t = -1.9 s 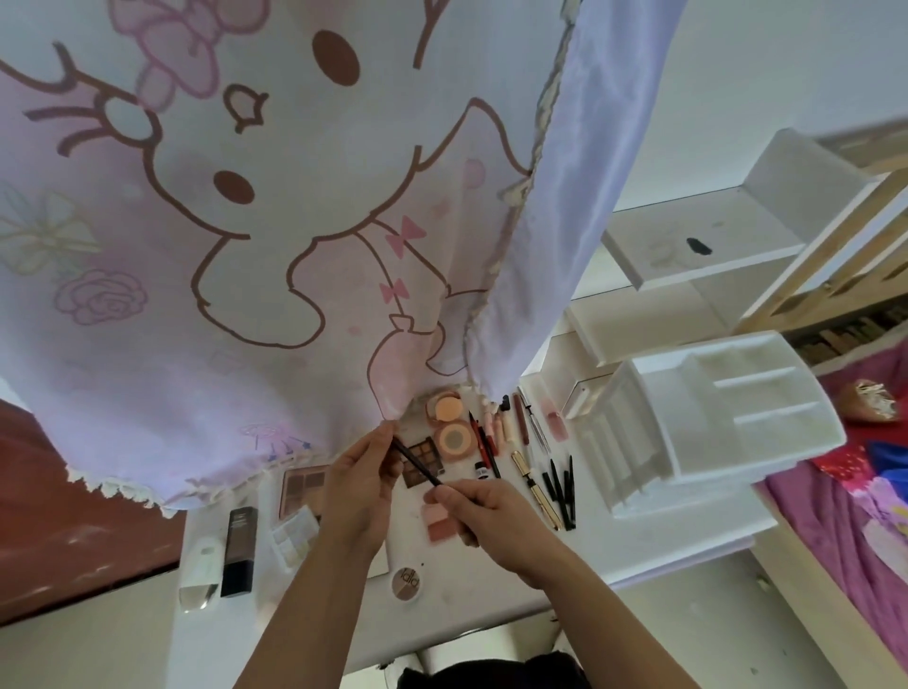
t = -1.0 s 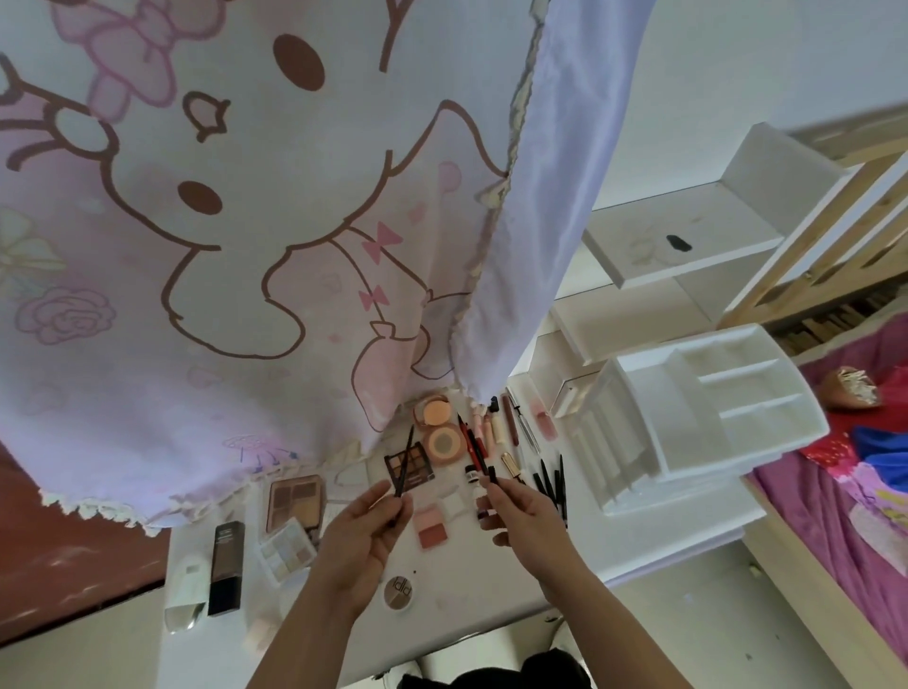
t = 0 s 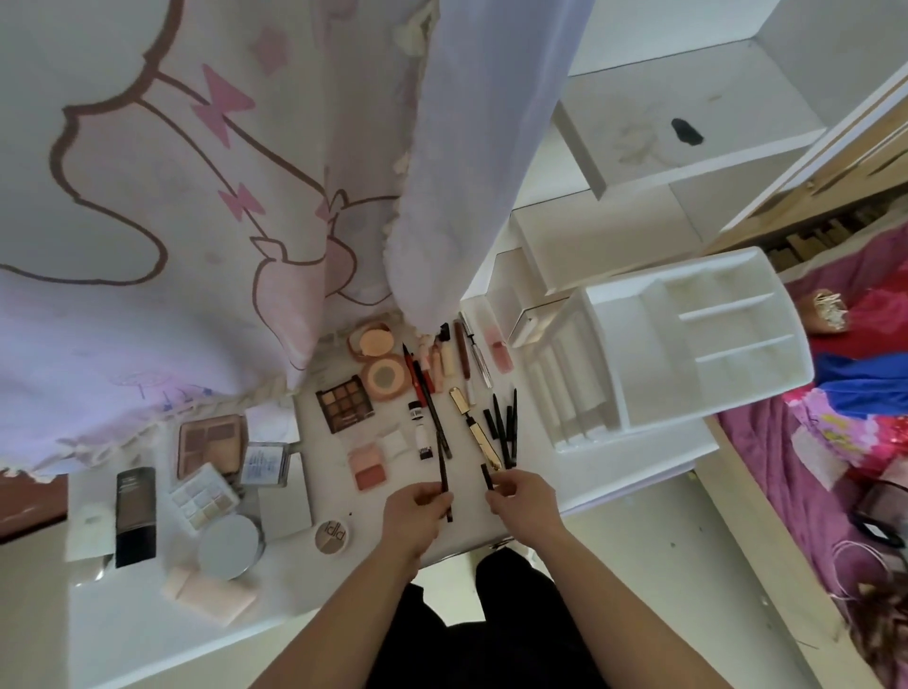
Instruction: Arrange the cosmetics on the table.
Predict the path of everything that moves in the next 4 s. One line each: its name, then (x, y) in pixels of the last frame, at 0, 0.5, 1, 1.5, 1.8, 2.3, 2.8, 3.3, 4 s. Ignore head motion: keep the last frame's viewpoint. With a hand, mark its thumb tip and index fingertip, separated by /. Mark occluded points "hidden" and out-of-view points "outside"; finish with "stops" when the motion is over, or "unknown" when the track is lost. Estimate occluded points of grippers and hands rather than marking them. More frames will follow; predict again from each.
thin black makeup pencil: (444, 480) (454, 447) stops
small round concealer pot: (332, 537) (332, 537) (332, 537) (332, 533) (296, 515) (276, 488) (281, 485) (277, 481) (380, 517)
small round clear printed lid: (331, 536) (331, 536) (331, 536) (329, 532) (299, 514) (283, 490) (284, 486) (321, 465) (433, 505)
left hand: (448, 496)/(443, 489) (464, 472)/(465, 473) (318, 513)/(326, 517) (248, 579)/(258, 559) (255, 515)/(280, 530) (264, 475)/(301, 481) (275, 462)/(311, 477) (270, 464)/(301, 469) (392, 535)/(377, 504)
right hand: (488, 492)/(490, 476) (499, 487)/(496, 471) (408, 496)/(404, 482) (323, 556)/(330, 507) (289, 547)/(303, 487) (271, 516)/(281, 454) (275, 498)/(291, 454) (320, 493)/(328, 429) (423, 521)/(441, 477)

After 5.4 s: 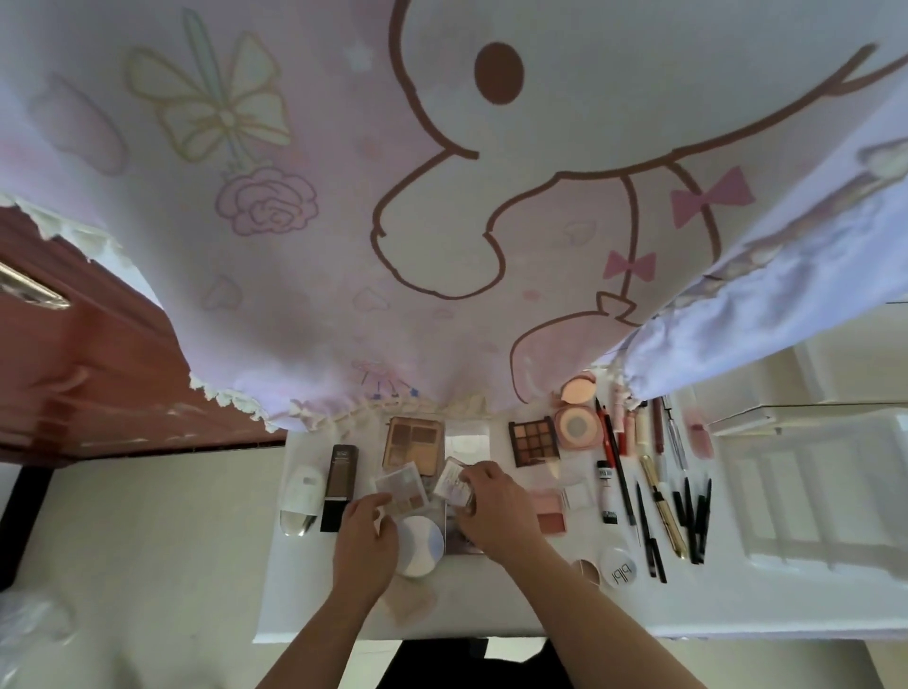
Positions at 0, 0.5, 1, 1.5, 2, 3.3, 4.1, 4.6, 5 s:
small four-pan red-brown eyeshadow palette: (455, 483) (456, 481) (499, 498) (517, 502) (535, 513) (560, 476) (550, 538) (524, 569) (524, 569)
small clear square palette lid: (454, 482) (452, 481) (492, 501) (508, 508) (526, 522) (517, 510) (488, 516) (531, 530) hidden
left hand: (384, 520)/(391, 498) (444, 453)/(475, 470) (513, 498)/(528, 486) (528, 520)/(544, 486) (561, 537)/(570, 497) (543, 530)/(549, 487) (513, 533)/(500, 509) (521, 516)/(525, 510) (451, 522)/(457, 515)
right hand: (461, 504)/(463, 475) (464, 527)/(475, 496) (483, 560)/(491, 449) (513, 554)/(512, 454) (523, 567)/(533, 471) (601, 508)/(579, 517) (570, 550)/(564, 535) (557, 608)/(550, 609) (542, 537)/(536, 535)

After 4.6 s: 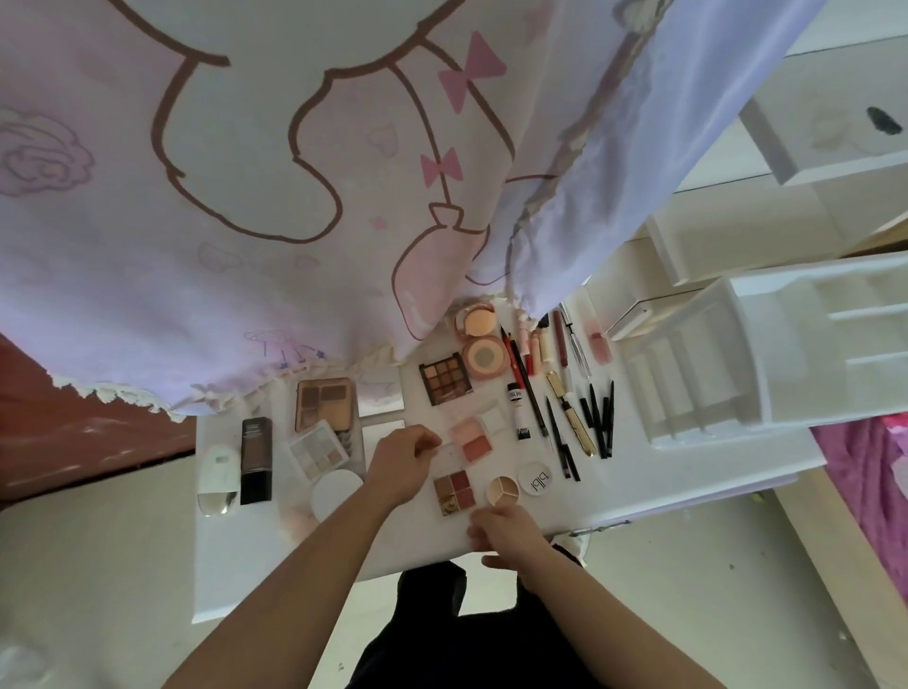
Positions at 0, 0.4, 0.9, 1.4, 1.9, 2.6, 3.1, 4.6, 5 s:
small clear square palette lid: (445, 459) hidden hidden hidden hidden hidden (387, 479) hidden hidden
square silver powder compact: (379, 393) (379, 393) (362, 391) (363, 401) (330, 389) (270, 396) (288, 404) (334, 385) (365, 357)
left hand: (433, 447)/(438, 442) (366, 467)/(373, 461) (317, 489)/(334, 470) (304, 469)/(313, 456) (294, 425)/(296, 416) (269, 387)/(290, 366) (257, 396)/(297, 379) (329, 379)/(314, 360) (359, 345)/(356, 326)
right hand: (477, 523)/(471, 525) (453, 463)/(450, 462) (354, 410)/(374, 378) (369, 425)/(380, 369) (338, 398)/(342, 380) (329, 378)/(332, 412) (385, 363)/(366, 387) (382, 433)/(385, 440) (380, 447)/(407, 405)

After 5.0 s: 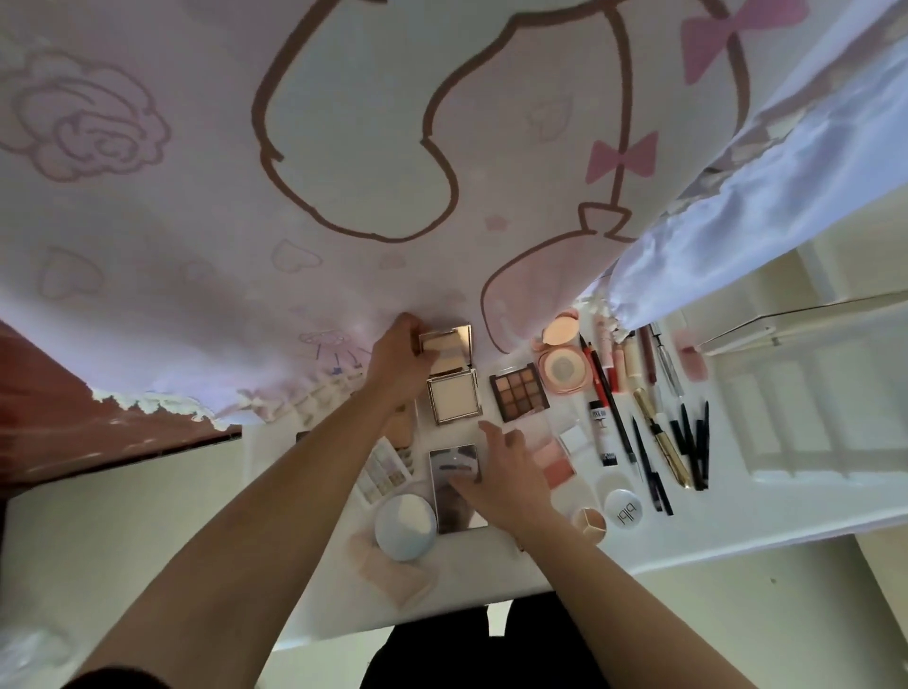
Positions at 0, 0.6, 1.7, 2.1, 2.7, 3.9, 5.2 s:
rectangular mirrored powder compact: (457, 489) (458, 489) (432, 526) (420, 483) (457, 487) (474, 506) (461, 521)
clear pastel nine-pan palette: (380, 472) (380, 472) (380, 472) (380, 472) (380, 472) (380, 472) (362, 461)
left hand: (429, 353)/(424, 331) (404, 373)/(393, 355) (418, 502)/(460, 467) (400, 483)/(411, 461) (402, 475)/(418, 467) (447, 540)/(457, 530) (318, 441)/(374, 446)
right hand: (454, 472)/(480, 422) (469, 534)/(448, 435) (444, 603)/(441, 433) (478, 478)/(455, 472) (525, 469)/(514, 463) (515, 521)/(504, 517) (410, 443)/(392, 432)

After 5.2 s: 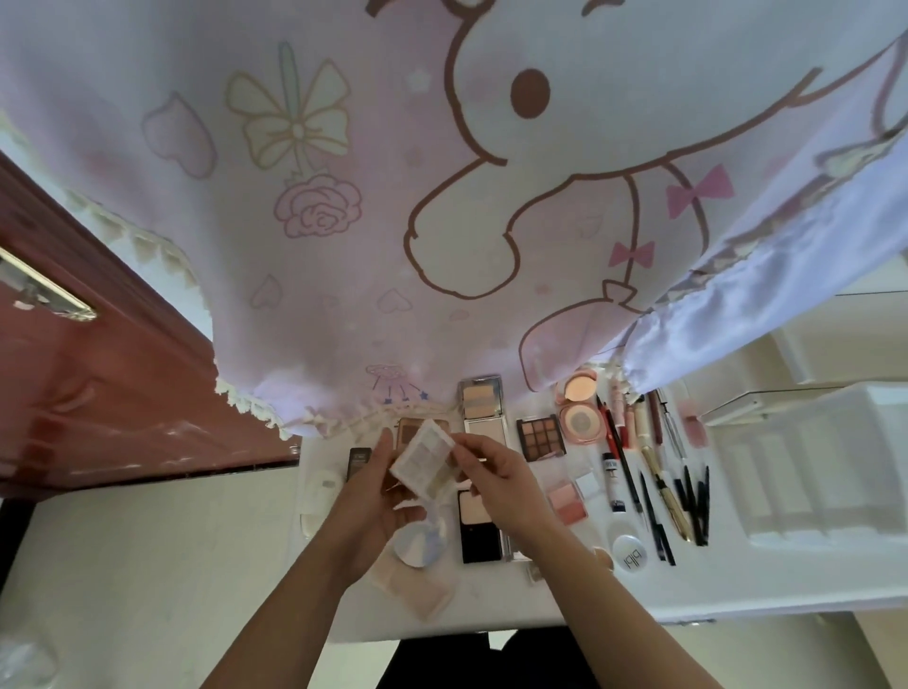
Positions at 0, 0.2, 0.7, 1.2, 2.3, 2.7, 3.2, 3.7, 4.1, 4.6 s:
clear pastel nine-pan palette: (424, 459) (440, 473) (459, 468) (459, 463) (406, 458) (397, 493) (355, 585) (334, 594) stops
left hand: (396, 436)/(433, 450) (429, 447)/(456, 452) (461, 457)/(464, 456) (464, 457)/(469, 443) (389, 467)/(389, 456) (392, 519)/(378, 512) (335, 595)/(337, 582) (318, 600)/(310, 601) (324, 600)/(313, 603) (324, 610)/(314, 600)
right hand: (460, 452)/(446, 442) (468, 452)/(453, 439) (467, 497)/(476, 451) (471, 493)/(475, 452) (477, 516)/(461, 482) (466, 499)/(456, 489) (395, 527)/(395, 524) (410, 619)/(421, 570) (429, 606)/(434, 569) (421, 563)/(415, 529)

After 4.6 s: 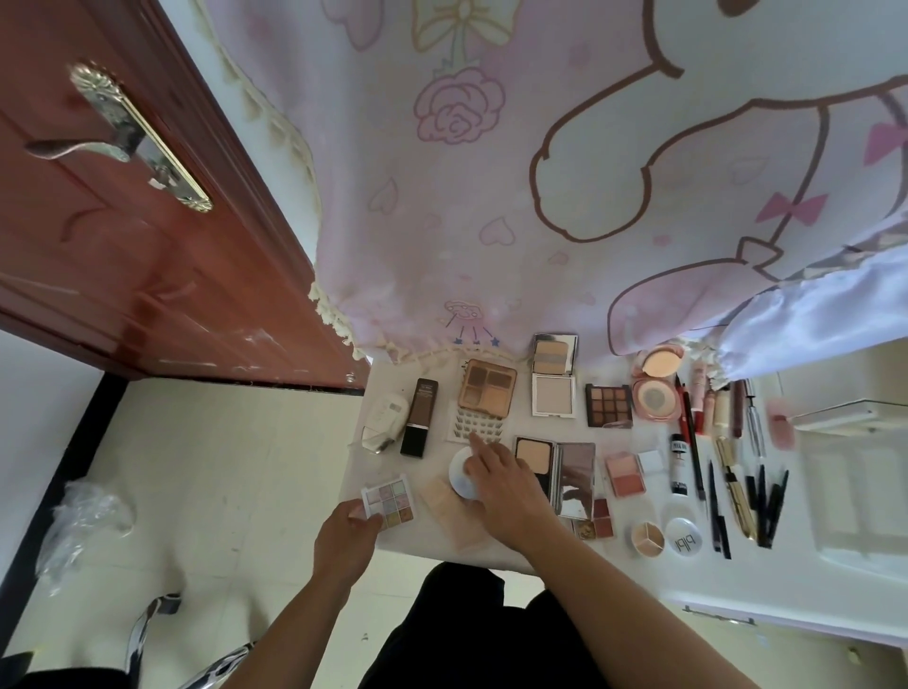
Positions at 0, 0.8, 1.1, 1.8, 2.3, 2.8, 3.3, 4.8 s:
round loose powder jar: (471, 473) (486, 449) (491, 454) (489, 456) (495, 441) (549, 441) (691, 606) (424, 487)
round silver powder jar lid: (471, 472) (497, 449) (506, 456) (504, 458) (514, 444) (578, 439) (720, 602) (520, 548)
left hand: (377, 516)/(367, 506) (485, 390)/(536, 415) (480, 392)/(535, 427) (482, 390)/(532, 423) (504, 381)/(540, 401) (581, 378)/(585, 372) (760, 566)/(742, 511) (405, 483)/(415, 484)
right hand: (472, 496)/(470, 464) (476, 471)/(500, 404) (476, 490)/(503, 414) (480, 503)/(506, 413) (496, 485)/(515, 396) (557, 515)/(591, 371) outside/(739, 551) (496, 556)/(556, 531)

